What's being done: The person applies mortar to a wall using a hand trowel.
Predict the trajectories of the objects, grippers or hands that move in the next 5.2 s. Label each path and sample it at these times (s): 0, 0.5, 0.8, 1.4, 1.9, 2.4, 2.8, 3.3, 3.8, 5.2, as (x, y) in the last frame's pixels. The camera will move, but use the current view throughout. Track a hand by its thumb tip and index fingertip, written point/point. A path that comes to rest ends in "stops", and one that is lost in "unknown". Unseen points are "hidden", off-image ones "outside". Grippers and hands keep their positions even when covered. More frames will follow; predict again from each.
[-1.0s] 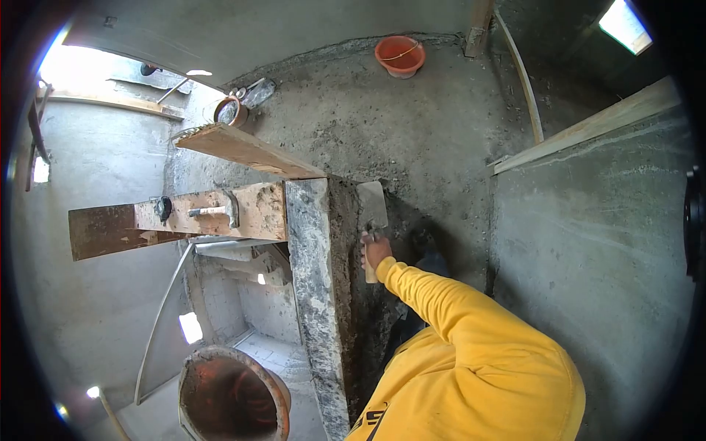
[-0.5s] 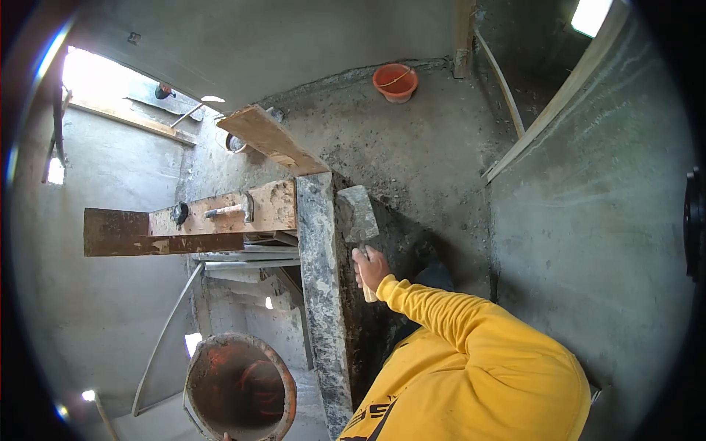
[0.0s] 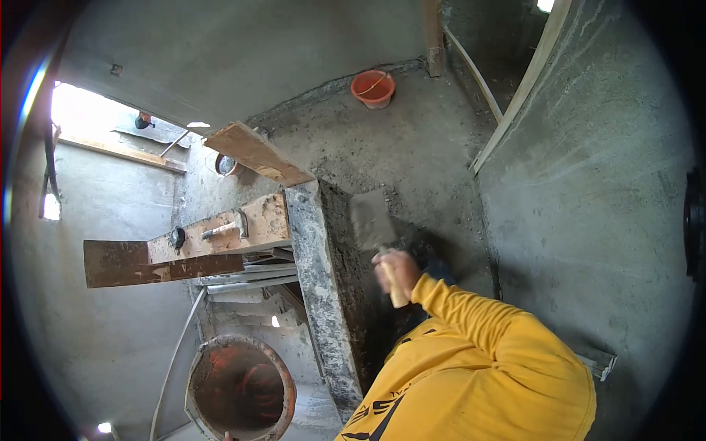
steel trowel with wooden handle: (378, 240) (355, 183) (364, 186) (341, 203) (455, 187) (413, 210) (379, 225) (364, 215) (356, 234) (437, 226)
mortar-coated orange bucket with yellow handle: (240, 390) (225, 372) (223, 364) (228, 366) (233, 378) (236, 379) (241, 378) (251, 380) (249, 387) (242, 388)
left hand: (231, 437)/(226, 431) (207, 414)/(207, 405) (204, 408)/(204, 398) (209, 411)/(206, 399) (215, 421)/(212, 409) (215, 422)/(211, 413) (220, 418)/(218, 416) (228, 419)/(229, 418) (235, 426)/(230, 422) (237, 431)/(226, 420)
right hand: (382, 256)/(378, 262) (344, 217)/(346, 213) (359, 200)/(363, 204) (339, 215)/(338, 224) (408, 211)/(413, 204) (406, 224)/(413, 222) (370, 230)/(372, 237) (358, 224)/(361, 233) (353, 250)/(357, 260) (430, 242)/(436, 243)

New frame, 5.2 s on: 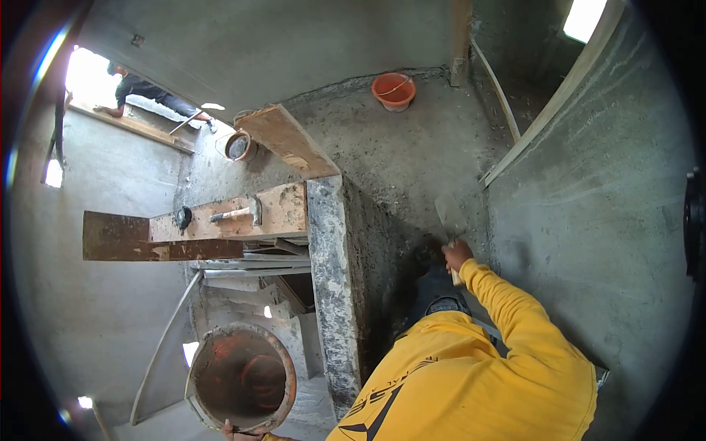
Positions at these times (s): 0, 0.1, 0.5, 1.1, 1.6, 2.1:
steel trowel with wooden handle: (451, 234) (449, 239) (327, 319) (411, 268) (480, 136) (467, 45)
mortar-coated orange bucket with yellow handle: (240, 378) (243, 377) (230, 385) (273, 396) (411, 177) (413, 83)
left hand: (233, 422)/(221, 411) (225, 422)/(219, 408) (226, 422)/(210, 409) (258, 432)/(235, 409) (364, 219)/(352, 196) (366, 105)/(365, 101)
right hand: (443, 248)/(448, 250) (443, 257)/(447, 259) (344, 347)/(333, 332) (393, 305)/(400, 305) (477, 151)/(467, 161) (464, 55)/(457, 61)

